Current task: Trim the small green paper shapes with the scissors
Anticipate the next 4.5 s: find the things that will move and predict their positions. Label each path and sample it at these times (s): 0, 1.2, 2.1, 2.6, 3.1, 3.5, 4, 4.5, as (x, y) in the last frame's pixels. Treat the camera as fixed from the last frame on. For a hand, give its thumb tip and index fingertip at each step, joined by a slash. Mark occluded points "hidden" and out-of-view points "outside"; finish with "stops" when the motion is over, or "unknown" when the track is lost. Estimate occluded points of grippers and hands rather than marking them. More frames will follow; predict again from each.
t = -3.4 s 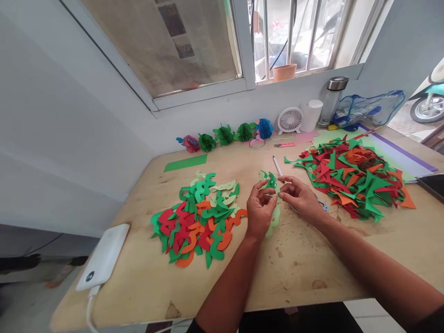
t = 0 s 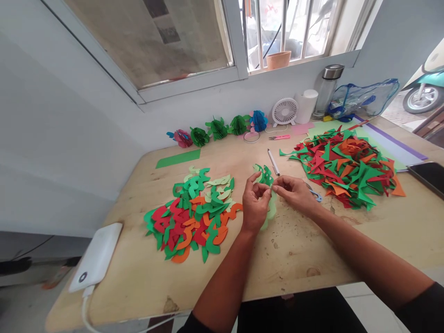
left hand: (272, 190)/(262, 174) (282, 200)/(280, 184) (269, 188)/(260, 178) (273, 189)/(271, 190) stops
right hand: (273, 187)/(274, 191) (280, 178)/(282, 183) (272, 190)/(274, 194) (276, 183)/(278, 187) (276, 182)/(277, 186) (274, 186)/(275, 190) stops

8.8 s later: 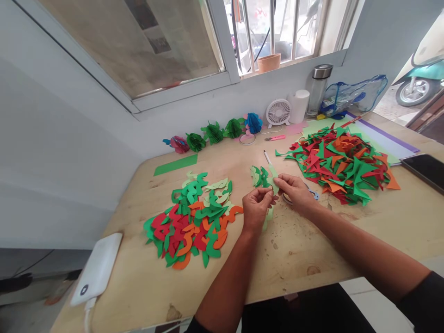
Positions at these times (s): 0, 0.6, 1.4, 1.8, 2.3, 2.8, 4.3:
thin roll of white tape: (288, 200) (288, 200) (288, 200) (288, 200) (288, 200) (288, 200) (301, 192)
small blue-handled snip scissors: (315, 195) (315, 195) (315, 195) (315, 195) (315, 195) (287, 183) (309, 158)
left hand: (275, 191)/(273, 192) (274, 190)/(275, 197) (275, 193)/(270, 186) (276, 193)/(274, 190) (273, 191)/(270, 186) (265, 189)/(263, 184) (297, 208)/(300, 206)
right hand: (273, 180)/(277, 190) (276, 176)/(280, 188) (272, 182)/(279, 191) (272, 181)/(279, 191) (275, 178)/(278, 191) (290, 176)/(290, 179) (303, 155)/(303, 163)

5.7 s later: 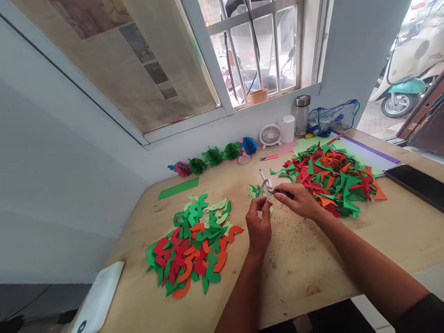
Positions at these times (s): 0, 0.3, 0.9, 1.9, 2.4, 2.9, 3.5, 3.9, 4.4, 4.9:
thin roll of white tape: (267, 191) (267, 191) (267, 192) (271, 194) (271, 195) (271, 197) (258, 197) (253, 196) stops

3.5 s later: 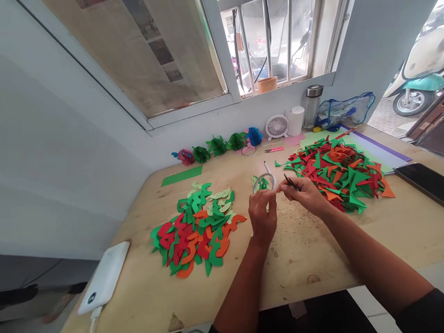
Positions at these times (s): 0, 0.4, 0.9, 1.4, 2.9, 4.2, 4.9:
thin roll of white tape: (264, 187) (260, 185) (259, 186) (259, 187) (255, 185) (275, 193) (274, 193)
left hand: (274, 197)/(278, 195) (271, 198)/(276, 193) (270, 198)/(275, 193) (271, 197)/(276, 194) (267, 195)/(271, 193) (273, 194)/(273, 190) (267, 193)/(266, 188)

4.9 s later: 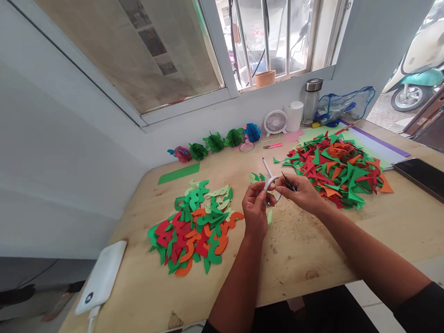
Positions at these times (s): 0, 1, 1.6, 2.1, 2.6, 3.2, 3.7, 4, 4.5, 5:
thin roll of white tape: (273, 190) (274, 186) (273, 186) (275, 186) (276, 188) (277, 188) (277, 188) (277, 189) (273, 187) (261, 184)
small blue-handled snip scissors: (289, 183) (289, 182) (289, 183) (287, 186) (288, 187) (288, 187) (289, 188) (287, 193) (297, 178) (299, 174)
left hand: (266, 190)/(265, 185) (275, 193)/(273, 187) (269, 190)/(266, 185) (272, 191)/(270, 184) (272, 190)/(269, 183) (272, 189)/(269, 183) (271, 189)/(268, 183) (269, 189)/(266, 183) (262, 187)/(259, 182) (248, 185)/(244, 182)
right hand: (274, 188)/(280, 192) (275, 187)/(278, 192) (274, 188)/(277, 190) (275, 188)/(277, 190) (278, 189)/(276, 189) (280, 189)/(276, 189) (276, 189)/(274, 189) (275, 192)/(275, 195) (285, 178)/(285, 183) (287, 174)/(286, 180)

